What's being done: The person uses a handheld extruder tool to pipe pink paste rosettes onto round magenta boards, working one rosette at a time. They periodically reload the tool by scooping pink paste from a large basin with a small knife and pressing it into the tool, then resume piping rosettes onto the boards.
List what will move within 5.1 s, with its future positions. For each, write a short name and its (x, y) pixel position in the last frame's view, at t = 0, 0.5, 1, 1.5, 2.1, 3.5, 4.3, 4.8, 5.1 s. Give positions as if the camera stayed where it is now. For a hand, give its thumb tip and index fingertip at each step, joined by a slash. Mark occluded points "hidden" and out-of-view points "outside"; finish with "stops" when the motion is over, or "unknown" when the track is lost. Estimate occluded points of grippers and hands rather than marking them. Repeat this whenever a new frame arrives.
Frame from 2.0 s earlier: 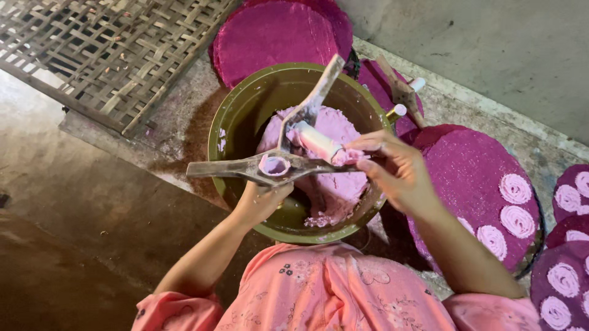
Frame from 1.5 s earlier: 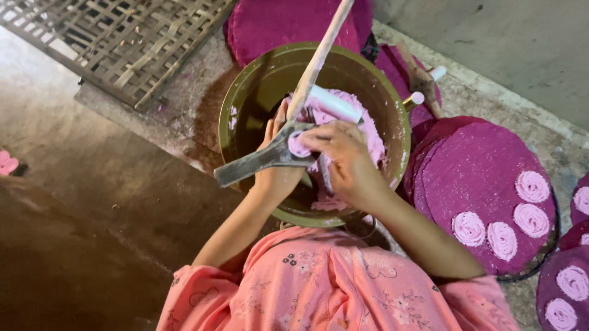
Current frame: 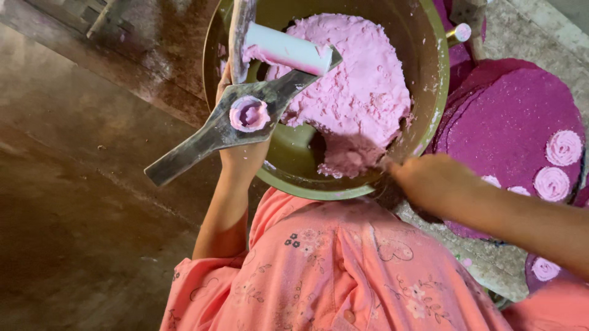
dark-handled extruder barrel with orange tube: (248, 114) (240, 106) (301, 134) (296, 122) (307, 114) (239, 52) (520, 256) (571, 232) (542, 202)
wooden extruder plunger with white piston: (245, 39) (236, 29) (340, 68) (336, 58) (353, 53) outside outside outside outside
small knife: (379, 164) (352, 156) (389, 132) (358, 140) (360, 129) hidden (329, 96) stops
left hand: (273, 106)/(236, 67) (266, 100)/(228, 56) (307, 124)/(309, 79) (307, 128)/(304, 83) (320, 122)/(319, 85) (285, 76)/(284, 36) (514, 271)/(532, 255) outside (552, 129)/outside
right hand: (399, 174)/(396, 168) (372, 169)/(367, 164) (428, 143)/(418, 137) (439, 167)/(412, 141) (428, 154)/(404, 133) (372, 104)/(386, 52) outside outside/(537, 244) outside/(539, 233)

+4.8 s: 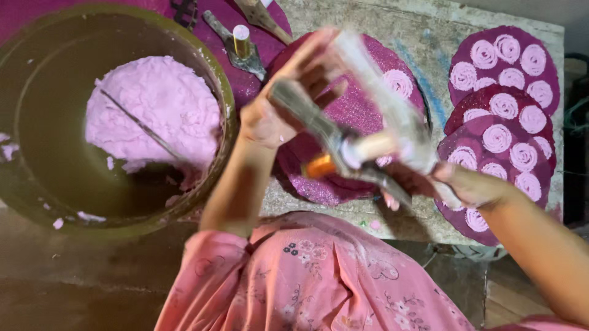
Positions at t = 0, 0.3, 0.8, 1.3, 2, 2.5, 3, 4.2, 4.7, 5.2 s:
dark-handled extruder barrel with orange tube: (344, 154) (342, 137) (326, 119) (326, 114) (371, 73) (344, 116) (338, 112) (317, 96) (329, 89) (343, 101)
wooden extruder plunger with white piston: (407, 133) (392, 118) (362, 100) (369, 96) (421, 64) (404, 96) (378, 91) (354, 78) (365, 69) (377, 79)
left hand: (264, 114)/(325, 35) (286, 74)/(306, 57) (262, 53)/(272, 42) (251, 40)/(283, 33) (314, 134)/(318, 116) (262, 80)/(286, 57) (279, 61)/(295, 35) (244, 23)/(267, 10) (261, 17)/(286, 4) (277, 29)/(301, 19)
right hand: (443, 174)/(387, 172) (427, 146)/(390, 161) (393, 127)/(381, 152) (403, 126)/(383, 153) (429, 94)/(399, 100) (437, 126)/(382, 134) (411, 116)/(390, 137) (383, 104)/(384, 135) (392, 94)/(381, 124) (407, 104)/(398, 140)

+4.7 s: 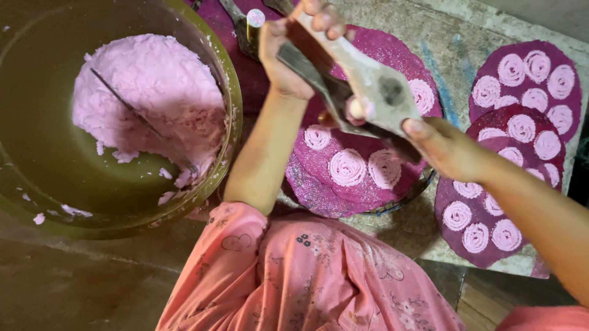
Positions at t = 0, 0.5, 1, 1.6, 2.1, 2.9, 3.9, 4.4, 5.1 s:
dark-handled extruder barrel with orange tube: (344, 109) (358, 123) (325, 134) (371, 130) (379, 106) (409, 123) (419, 122) (384, 126) (394, 126)
wooden extruder plunger with white piston: (387, 94) (398, 106) (362, 120) (412, 124) (415, 103) (457, 128) (471, 122) (419, 117) (430, 117)
left hand: (281, 24)/(311, 13) (296, 38)/(325, 31) (264, 51)/(287, 47) (341, 103)/(361, 103) (334, 114)/(340, 102) (324, 116)/(328, 100) (268, 92)/(237, 48) (348, 19)/(368, 38) (346, 23)/(368, 41)
right hand: (411, 122)/(392, 146) (425, 134)/(408, 166) (390, 148)/(378, 183) (437, 159)/(412, 182) (422, 129)/(394, 144) (462, 174)/(419, 147) (492, 166)/(430, 149) (433, 144)/(422, 174) (446, 145)/(437, 179)

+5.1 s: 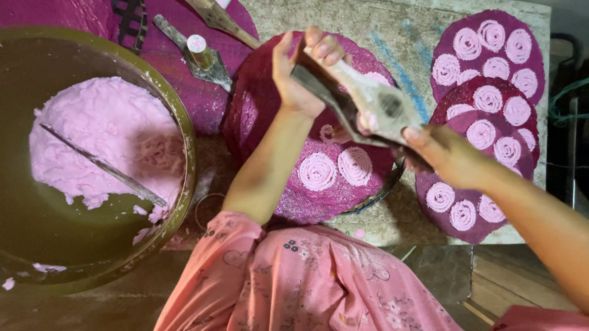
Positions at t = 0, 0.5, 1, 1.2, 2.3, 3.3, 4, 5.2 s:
dark-handled extruder barrel with orange tube: (354, 121) (353, 122) (342, 125) (358, 107) (360, 99) (331, 83) (409, 133) (432, 142)
wooden extruder plunger with white piston: (387, 107) (384, 110) (372, 112) (388, 93) (390, 87) (357, 73) (442, 136) (461, 152)
round magenta mesh board: (324, 124) (324, 124) (324, 124) (324, 124) (324, 124) (324, 124) (324, 124) (323, 137)
left hand: (285, 31)/(309, 45) (287, 33)/(310, 47) (274, 34)/(298, 47) (294, 18)/(316, 31) outside/(327, 9) (309, 99)/(309, 76) (306, 147)/(309, 130) (239, 107)/(249, 96)
right hand: (409, 131)/(410, 164) (408, 132)/(413, 170) (395, 134)/(397, 171) (408, 117)/(411, 150) (408, 111)/(403, 136) (374, 98)/(375, 115) (447, 185)/(409, 152) (467, 190)/(430, 162)

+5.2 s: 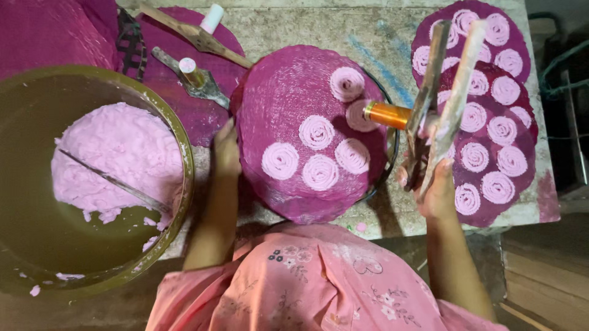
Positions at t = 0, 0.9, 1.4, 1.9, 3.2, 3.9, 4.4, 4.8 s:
dark-handled extruder barrel with orange tube: (416, 121) (382, 113) (294, 142) (280, 132) (270, 143) (263, 139) (276, 125) (272, 111)
wooden extruder plunger with white piston: (445, 127) (409, 104) (309, 124) (293, 115) (284, 125) (275, 121) (290, 108) (288, 93)
round magenta mesh board: (313, 131) (301, 133) stops
left hand: (232, 113)/(242, 104) (264, 163)/(217, 150) (205, 86)/(238, 96) (191, 81)/(223, 93) (181, 88)/(208, 99) (171, 80)/(201, 93) (225, 116)/(239, 96) (252, 132)/(241, 111)
right hand: (455, 161)/(418, 142) (426, 144)/(391, 142) (338, 134)/(343, 155) (315, 130)/(323, 126) (313, 139)/(315, 141) (302, 135)/(304, 141) (319, 127)/(328, 146) (319, 113)/(321, 133)

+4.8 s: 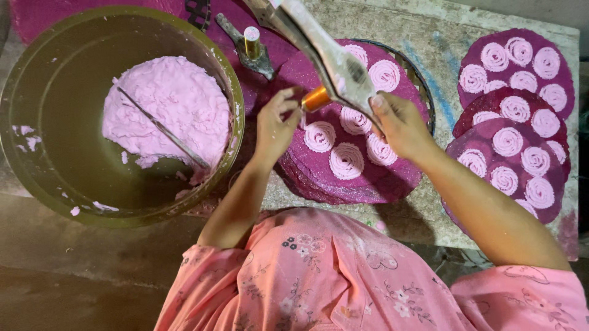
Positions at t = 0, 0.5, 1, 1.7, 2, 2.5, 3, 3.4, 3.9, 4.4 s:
dark-handled extruder barrel with orange tube: (329, 90) (396, 104) (412, 136) (292, 163) (215, 172) (208, 176) (204, 178) (211, 174) (206, 174) (202, 180)
wooden extruder plunger with white piston: (350, 75) (418, 99) (433, 133) (303, 154) (214, 161) (205, 166) (202, 167) (209, 165) (204, 165) (200, 170)
left hand: (302, 109)/(295, 86) (296, 140)/(301, 133) (326, 150)/(331, 139) (312, 152)/(315, 116) (243, 146)/(221, 117) (233, 152)/(210, 128) (230, 154)/(210, 133) (234, 152)/(217, 132) (228, 153)/(213, 137) (224, 155)/(211, 141)
right hand: (376, 99)/(370, 120) (437, 130)/(408, 143) (447, 170)/(411, 174) (373, 166)/(350, 163) (337, 151)/(331, 139) (326, 151)/(328, 147) (322, 159)/(324, 151) (308, 158)/(306, 151) (322, 161)/(323, 153) (309, 151)/(307, 140)

